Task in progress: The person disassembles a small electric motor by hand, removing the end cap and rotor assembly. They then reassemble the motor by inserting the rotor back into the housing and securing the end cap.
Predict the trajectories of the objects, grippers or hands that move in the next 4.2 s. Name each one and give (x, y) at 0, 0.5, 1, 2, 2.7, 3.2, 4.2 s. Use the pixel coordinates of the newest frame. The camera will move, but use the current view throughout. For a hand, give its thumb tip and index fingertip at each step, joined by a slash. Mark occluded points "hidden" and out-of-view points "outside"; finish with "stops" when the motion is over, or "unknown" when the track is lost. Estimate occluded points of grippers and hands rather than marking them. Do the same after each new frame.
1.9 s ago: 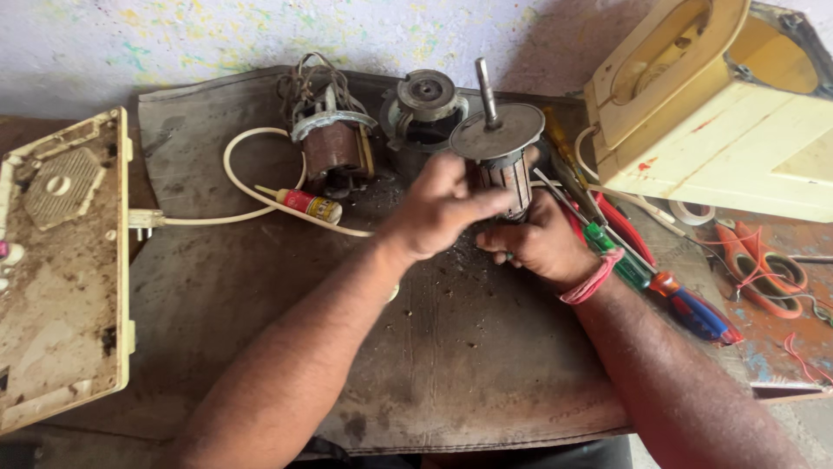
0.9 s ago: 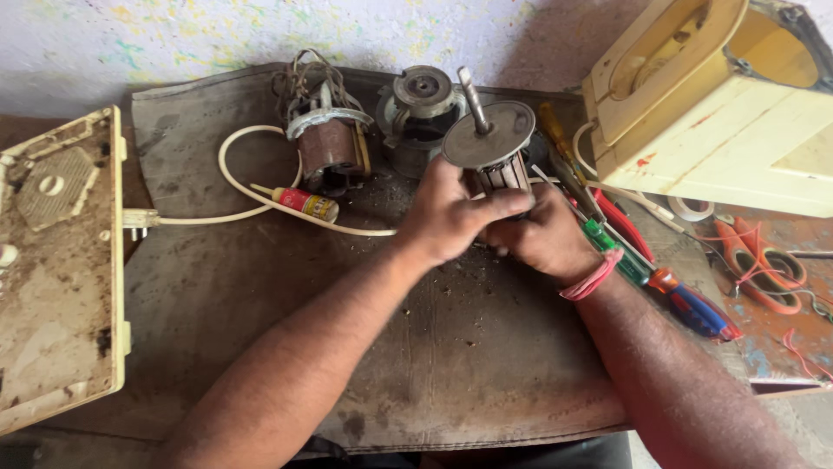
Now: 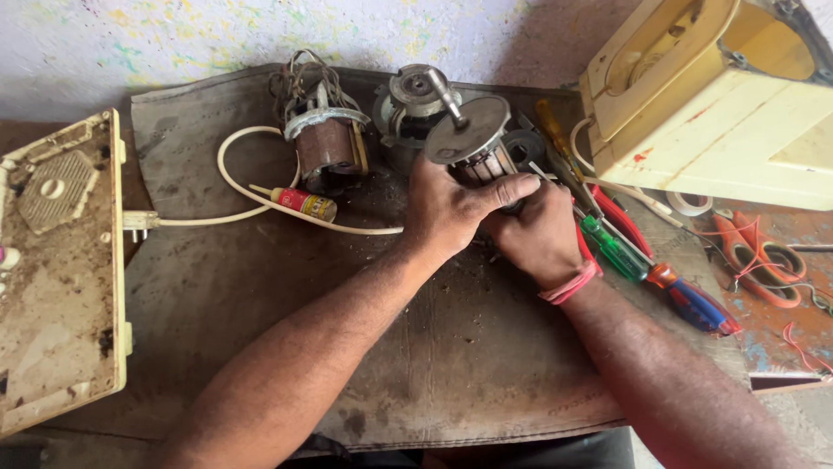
motor rotor with fan disc: (484, 162) (501, 167) (502, 164) (429, 132) (431, 132) (440, 137) (447, 145)
small piece of sandpaper: hidden hidden hidden (553, 175) (528, 174) (507, 179) (493, 188)
left hand: (526, 188)/(495, 124) (516, 198)/(497, 142) (517, 200)/(512, 153) (455, 139)/(441, 129) (456, 138)/(444, 131) (465, 144)/(449, 136) (484, 167)/(461, 136)
right hand: (487, 210)/(489, 196) (487, 217)/(486, 207) (481, 234)/(479, 226) (528, 174)/(540, 164) (527, 179)/(536, 172) (510, 176)/(524, 173) (491, 202)/(500, 178)

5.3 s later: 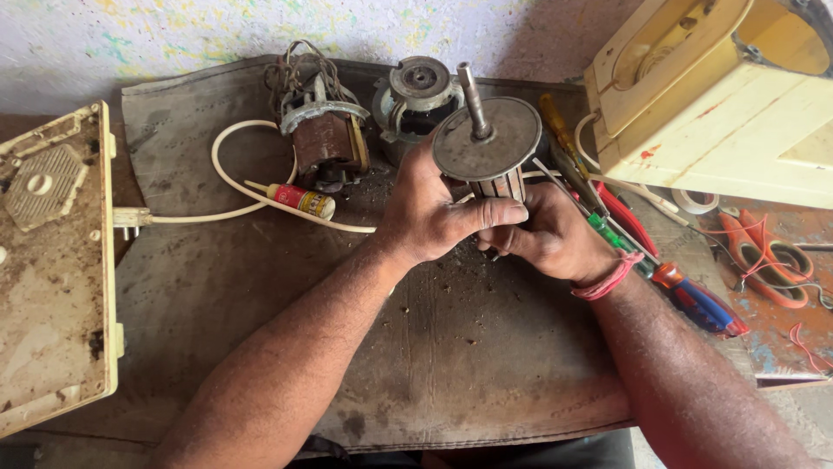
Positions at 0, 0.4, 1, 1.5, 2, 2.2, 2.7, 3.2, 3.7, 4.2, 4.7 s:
motor rotor with fan disc: (497, 180) (497, 179) (501, 169) (495, 164) (498, 161) (506, 159) (495, 163) (497, 163) (503, 157) (439, 139) (408, 124)
small piece of sandpaper: hidden hidden hidden hidden hidden hidden hidden hidden hidden (515, 190) (553, 169)
left hand: (522, 216)/(508, 164) (512, 214)/(509, 153) (531, 202)/(510, 136) (532, 195)/(515, 153) (534, 196)/(506, 131) (497, 196)/(515, 155) (491, 202)/(510, 142) (502, 203)/(513, 143) (499, 200)/(516, 140) (496, 151)/(466, 122) (436, 116)/(422, 98)
right hand: (491, 238)/(481, 226) (479, 228)/(472, 212) (497, 207)/(502, 206) (493, 208)/(497, 208) (498, 201)/(497, 197) (488, 226)/(486, 219) (487, 219)/(484, 220) (488, 227)/(487, 224) (488, 224)/(487, 219) (480, 204)/(504, 184) (546, 173)/(537, 173)

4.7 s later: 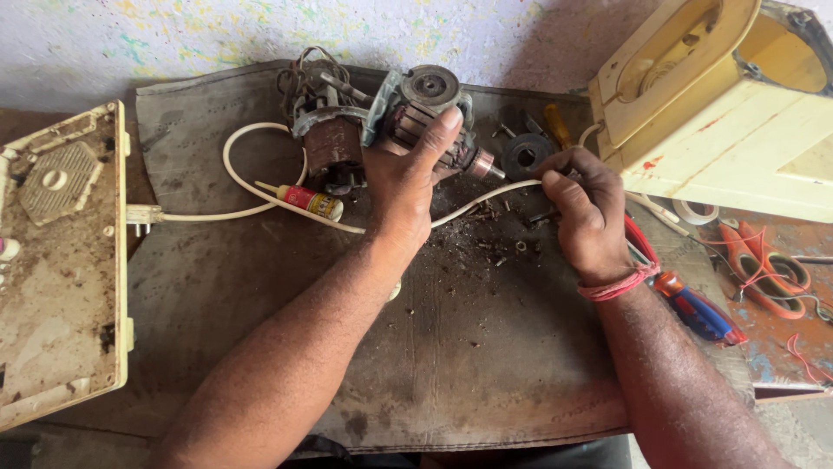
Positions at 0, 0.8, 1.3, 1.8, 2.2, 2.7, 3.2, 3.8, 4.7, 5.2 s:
motor rotor with fan disc: (422, 128) (432, 131) (432, 131) (458, 140) (453, 132) (446, 129) (451, 124) (451, 125) (468, 128) (462, 133)
small piece of sandpaper: (562, 175) (520, 173) (500, 190) (499, 228) (507, 219) hidden hidden hidden hidden hidden
left hand: (451, 120)/(436, 103) (462, 124)/(454, 118) (461, 127)/(450, 129) (487, 156)/(478, 149) (475, 150)/(474, 113) (472, 148)/(462, 120) (478, 140)/(464, 122) (487, 150)/(476, 144) (490, 161)/(480, 143) (494, 162)/(478, 101)
right hand: (555, 178)/(545, 178) (529, 179)/(543, 175) (512, 192)/(517, 188) (501, 207)/(487, 213) (504, 194)/(497, 213) (501, 200)/(507, 200) (502, 195)/(509, 196) (510, 197)/(517, 202) (512, 198)/(512, 207) (508, 206)/(510, 215)

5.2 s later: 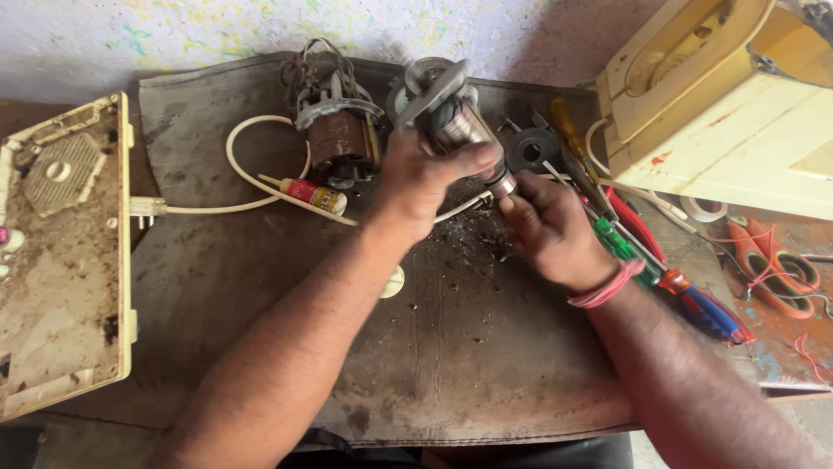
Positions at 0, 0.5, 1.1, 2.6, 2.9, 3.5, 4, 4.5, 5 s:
motor rotor with fan disc: (459, 126) (466, 122) (456, 129) (473, 122) (461, 128) (421, 114) (433, 115) (446, 121) (468, 131)
small piece of sandpaper: hidden hidden hidden hidden hidden (543, 175) (497, 208) (505, 224) (514, 243)
left hand: (492, 157)/(476, 94) (480, 148)/(469, 124) (483, 152)/(470, 136) (498, 168)/(481, 125) (476, 156)/(482, 109) (449, 114)/(433, 104) (467, 126)/(453, 117) (470, 143)/(457, 118) (442, 157)/(479, 108)
right hand: (507, 201)/(509, 210) (502, 196)/(494, 204) (502, 196)/(506, 204) (508, 190)/(503, 202) (506, 199)/(501, 211) (549, 159)/(525, 161) (519, 180)/(486, 193) (495, 198)/(497, 200) (504, 235)/(496, 240)

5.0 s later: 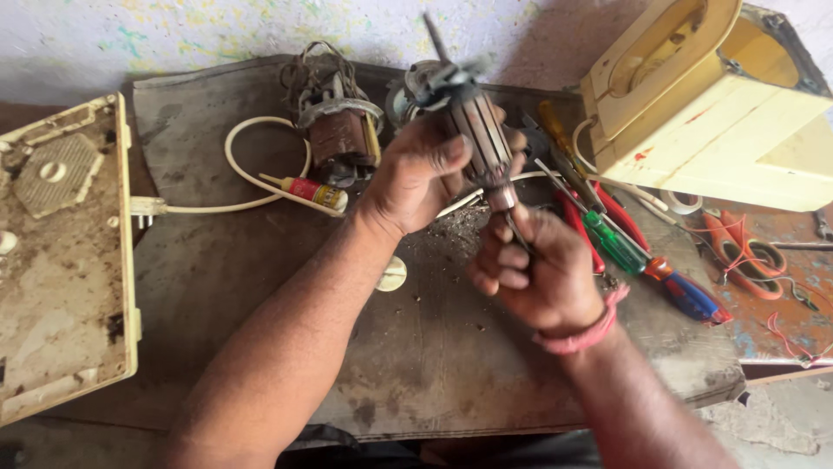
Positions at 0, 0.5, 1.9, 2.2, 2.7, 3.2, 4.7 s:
motor rotor with fan disc: (476, 128) (472, 136) (477, 162) (477, 163) (480, 156) (475, 132) (475, 97)
small piece of sandpaper: (518, 232) hidden (586, 192) (584, 198) (533, 213) hidden hidden
left hand: (457, 149)/(486, 107) (465, 152)/(479, 126) (461, 176)/(490, 142) (465, 175)/(490, 151) (482, 173)/(506, 158) (466, 125)/(506, 92) (507, 106)/(484, 108)
right hand: (509, 225)/(501, 230) (507, 214)/(502, 233) (583, 196)/(593, 183) (589, 199)/(595, 186) (531, 216)/(535, 198) (506, 186)/(494, 202) (504, 166)/(501, 176)

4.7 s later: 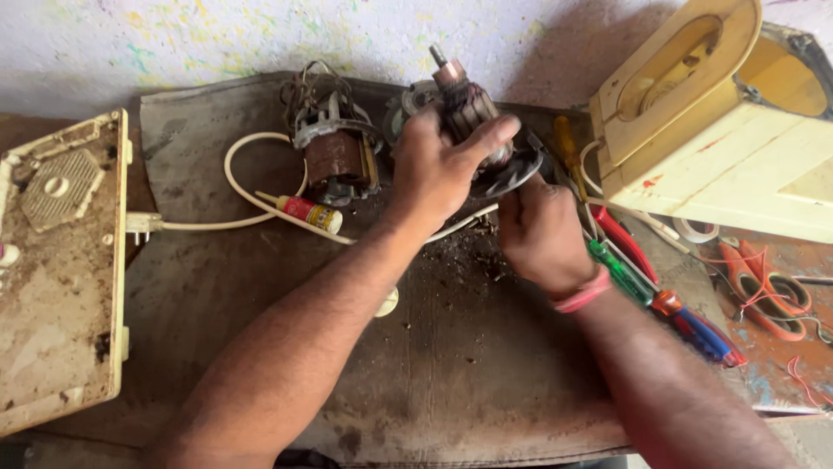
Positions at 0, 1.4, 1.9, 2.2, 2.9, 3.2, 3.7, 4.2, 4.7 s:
left hand: (507, 132)/(485, 131) (494, 121)/(469, 94) (509, 147)/(471, 116) (466, 163)/(487, 107) (508, 157)/(487, 125) (485, 147)/(482, 78) (502, 141)/(478, 123) (498, 139)/(473, 138) (487, 156)/(485, 116)
right hand: (505, 190)/(502, 200) (507, 197)/(497, 208) (508, 197)/(507, 197) (509, 200)/(505, 223) (516, 197)/(512, 206) (514, 196)/(510, 217) (509, 196)/(508, 208) (518, 190)/(515, 190) (502, 207)/(500, 227)

